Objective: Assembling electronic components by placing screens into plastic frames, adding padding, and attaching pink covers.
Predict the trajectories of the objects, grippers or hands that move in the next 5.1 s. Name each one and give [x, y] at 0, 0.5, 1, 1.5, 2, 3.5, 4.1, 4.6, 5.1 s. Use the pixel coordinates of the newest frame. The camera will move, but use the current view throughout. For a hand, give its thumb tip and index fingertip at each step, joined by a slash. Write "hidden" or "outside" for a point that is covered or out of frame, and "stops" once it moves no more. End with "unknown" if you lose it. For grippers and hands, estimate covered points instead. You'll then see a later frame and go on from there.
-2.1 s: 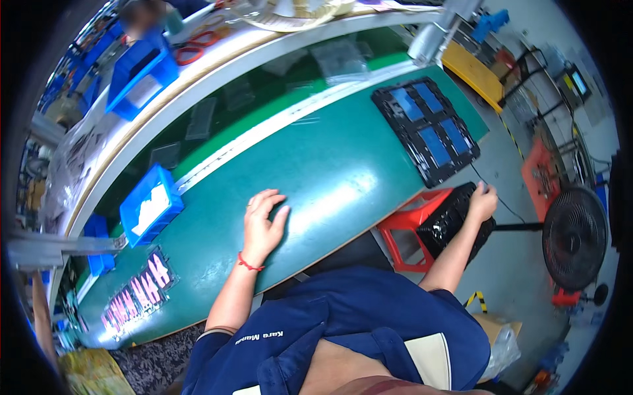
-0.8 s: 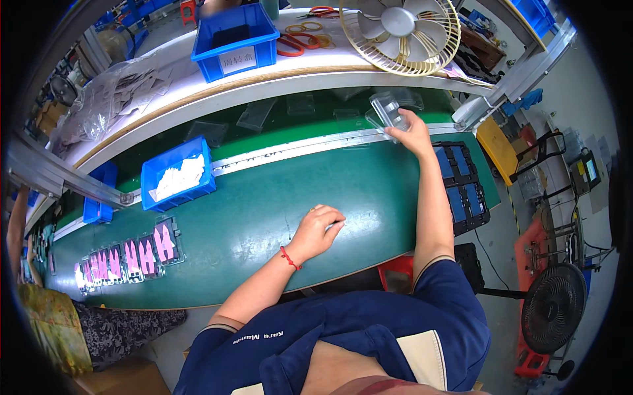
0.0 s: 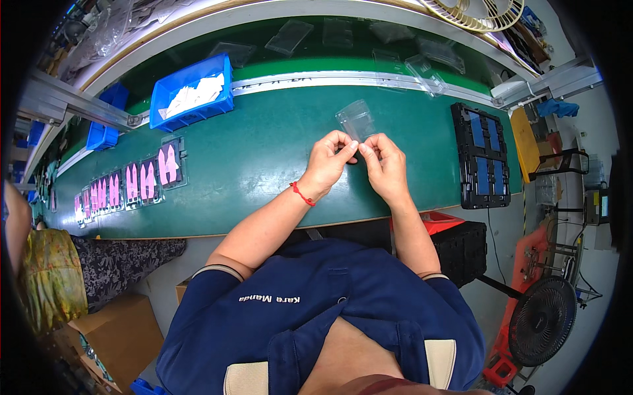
clear plastic blister tray: [357, 125] [358, 142] [337, 151] [296, 149] [307, 142] stops
clear plastic blister tray: hidden hidden hidden [325, 139] [343, 142] stops
clear plastic blister tray: hidden hidden [373, 129] [386, 139] stops
clear plastic blister tray: hidden [430, 144] [443, 156] [443, 156] [431, 141] [421, 140] stops
dark blue rectangular panel: [482, 177] [482, 177] [482, 177] [482, 177] [482, 177] [493, 163] [494, 136] [473, 129] [480, 128]
left hand: [355, 142]/[353, 146] [349, 139]/[349, 144] [324, 151]/[327, 155] [281, 147]/[283, 151] [283, 139]/[280, 123] [277, 139]/[277, 136] [278, 140]/[278, 140] [281, 139]/[281, 140] [282, 140]/[283, 141]
right hand: [362, 147]/[367, 150] [408, 143]/[419, 141] [356, 146]/[368, 148] [330, 141]/[340, 144] [422, 145]/[430, 145] [486, 158]/[490, 155] [486, 133]/[500, 125] [461, 123]/[474, 114] [466, 120]/[479, 112]

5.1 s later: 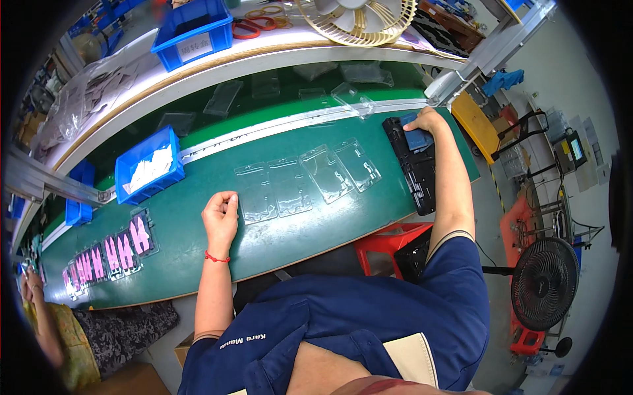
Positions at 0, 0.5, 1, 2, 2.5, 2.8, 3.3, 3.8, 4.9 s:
clear plastic blister tray: [358, 165] [358, 165] [358, 165] [358, 165] [358, 165] [358, 165] [334, 171] [331, 169] [306, 177]
dark blue rectangular panel: [416, 132] [284, 197] [242, 201] [198, 227] stops
dark blue rectangular panel: hidden hidden [203, 233] [270, 190] stops
dark blue rectangular panel: hidden hidden [208, 232] [322, 169] [288, 187] stops
dark blue rectangular panel: hidden hidden hidden [263, 207] [297, 188] [361, 158] [334, 170] [332, 167] [308, 174]
left hand: [233, 198]/[233, 199] [288, 211]/[293, 190] [223, 232]/[222, 215] [275, 207]/[267, 190] [307, 195]/[302, 177] [331, 205]/[327, 171] unknown
right hand: [403, 129]/[415, 116] [288, 185]/[289, 176] [249, 186]/[256, 163] [316, 166]/[316, 143] [308, 184]/[312, 176] [360, 155]/[364, 153] [339, 164]/[347, 161] [337, 161]/[348, 155] [300, 191]/[312, 165]

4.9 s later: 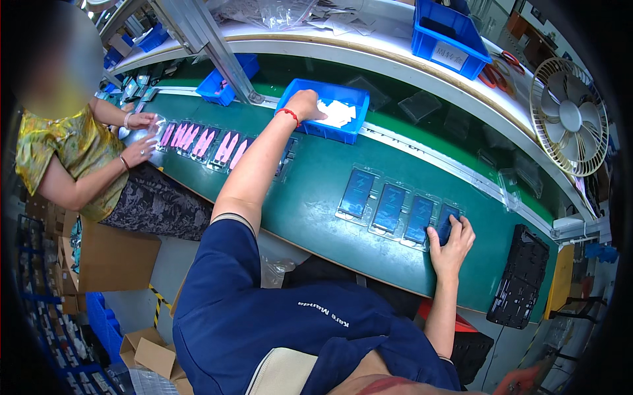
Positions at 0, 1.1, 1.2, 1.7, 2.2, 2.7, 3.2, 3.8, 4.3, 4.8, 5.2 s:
clear plastic blister tray: [447, 225] [430, 219] stops
dark blue rectangular panel: [447, 223] [429, 218] stops
bunch of white triangular pads: hidden [362, 182] [349, 186] [330, 193] [354, 200] [380, 218] [394, 228] hidden hidden hidden hidden
white triangular pad: hidden hidden hidden hidden [381, 204] [333, 194] stops
white triangular pad: hidden hidden hidden hidden hidden [412, 217] [396, 213] [374, 207] stops
left hand: [323, 115]/[317, 100] [357, 173]/[362, 171] [348, 183]/[351, 177] [336, 188]/[338, 179] [361, 199]/[363, 174] [383, 213]/[391, 174] [393, 224]/[409, 186] [332, 105]/[344, 85] [210, 82]/[210, 76] [241, 82]/[238, 81] [230, 85]/[224, 79]
right hand: [431, 230]/[454, 218] [367, 165]/[373, 158] [355, 171]/[360, 165] [349, 183]/[356, 179] [390, 195]/[396, 191] [417, 213]/[426, 210] [399, 225]/[404, 219] [421, 250]/[443, 225] [383, 242]/[402, 207] [371, 244]/[389, 210] unknown

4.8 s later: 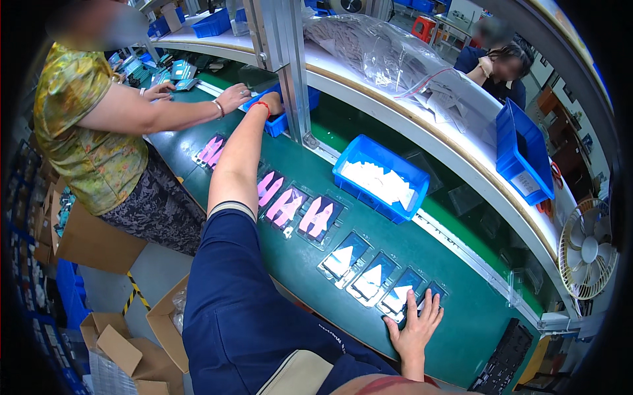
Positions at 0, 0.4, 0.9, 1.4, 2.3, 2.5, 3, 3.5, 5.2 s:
bunch of pink covers: hidden hidden hidden hidden [260, 90] [246, 106] [320, 215] [329, 236] [278, 250]
left hand: [279, 106]/[275, 103] [266, 105]/[261, 96] [267, 105]/[263, 100] [268, 102]/[264, 100] [263, 91]/[263, 92] [246, 116]/[247, 115] [341, 239]/[343, 225] [345, 258]/[359, 252] [291, 265]/[293, 253]

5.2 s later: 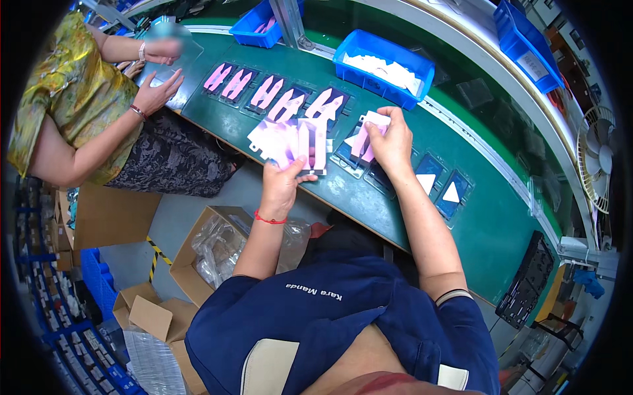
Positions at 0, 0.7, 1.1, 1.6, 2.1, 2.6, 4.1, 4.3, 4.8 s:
clear plastic blister tray: [354, 150] [354, 150] [354, 150] [354, 150] [354, 150] [354, 150] [264, 100] [251, 94] [251, 94]
clear plastic blister tray: [381, 175] [381, 175] [381, 175] [381, 175] [381, 175] [381, 175] [292, 110] [274, 104] [274, 104]
clear plastic blister tray: [426, 179] [426, 179] [426, 179] [426, 179] [426, 179] [426, 179] [332, 112] [312, 101] [304, 102]
clear plastic blister tray: [452, 196] [452, 196] [452, 196] [452, 196] [452, 196] [452, 196] [363, 123] [346, 111] [340, 109]
dark blue rectangular panel: [351, 150] [351, 150] [351, 150] [351, 150] [351, 150] [351, 150] [267, 99] [251, 94] hidden
dark blue rectangular panel: [381, 174] [381, 174] [381, 174] [381, 174] [381, 174] [381, 174] [293, 108] [274, 105] hidden
dark blue rectangular panel: [426, 178] [426, 178] [426, 178] [426, 178] [426, 178] [426, 178] [336, 109] [315, 99] hidden
dark blue rectangular panel: [452, 195] [452, 195] [452, 195] [452, 195] [452, 195] [452, 195] [366, 120] [348, 108] hidden
bunch of pink covers: [292, 143] [335, 142] [366, 150] [380, 146] [354, 118] [311, 49] [322, 58] stops
pink two-pronged cover: [367, 136] [372, 141] [372, 141] [372, 141] [372, 141] [372, 141] [266, 97] [251, 92] [251, 92]
pink two-pronged cover: hidden [386, 161] [393, 164] [393, 164] [393, 164] [393, 164] [292, 108] [273, 102] [273, 102]
pink two-pronged cover: hidden hidden hidden [419, 173] [421, 175] [421, 175] [335, 108] [314, 99] [305, 101]
pink two-pronged cover: hidden hidden hidden hidden [445, 171] [448, 190] [363, 119] [344, 108] [339, 107]
left hand: [307, 157]/[307, 145] [340, 147]/[352, 148] [378, 166]/[382, 154] [390, 160]/[392, 153] [365, 120]/[368, 125] [317, 53]/[298, 38] [305, 130]/[285, 107] [314, 133]/[300, 109] [313, 133]/[298, 108]
right hand: [367, 125]/[380, 114] [386, 149]/[394, 133] [390, 155]/[406, 138] [429, 163]/[445, 152] [451, 176]/[456, 168] [446, 200]/[467, 188] [328, 148]/[339, 114] [314, 139]/[318, 106] [399, 167]/[417, 132]

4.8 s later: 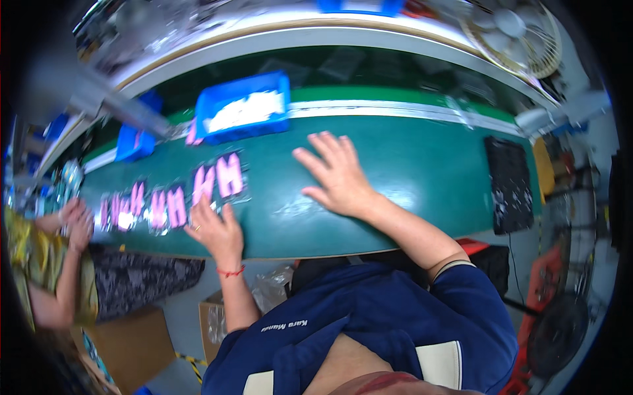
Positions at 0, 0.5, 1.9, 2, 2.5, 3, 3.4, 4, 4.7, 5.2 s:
black molded tray: [509, 185] [515, 189] [501, 276] [513, 268] stops
clear plastic blister tray: [462, 111] [462, 111] [462, 111] [462, 111] [461, 109] [416, 164] [425, 178] [425, 178] [425, 178] [412, 171]
clear plastic blister tray: hidden [389, 65] [389, 65] [389, 65] [389, 65] [389, 65] [389, 65] [386, 68] [363, 161] [358, 166]
clear plastic blister tray: hidden hidden hidden hidden [431, 91] [431, 91] [431, 91] [431, 91] [442, 105] [463, 145]
left hand: [227, 206]/[202, 194] [313, 175]/[302, 151] [351, 176]/[350, 164] [370, 175]/[369, 163] [389, 176]/[388, 168] [406, 173]/[405, 175] [411, 182]/[408, 175] [394, 169]/[390, 155] [355, 154]/[343, 125] [411, 209]/[417, 188]
right hand: [312, 188]/[304, 150] [496, 193]/[503, 191] [502, 255]/[502, 261] [522, 234]/[525, 238] [458, 124]/[470, 110] [416, 187]/[428, 166] [443, 148]/[463, 136] [377, 84]/[382, 79] [432, 97]/[441, 82] [446, 152]/[462, 137]

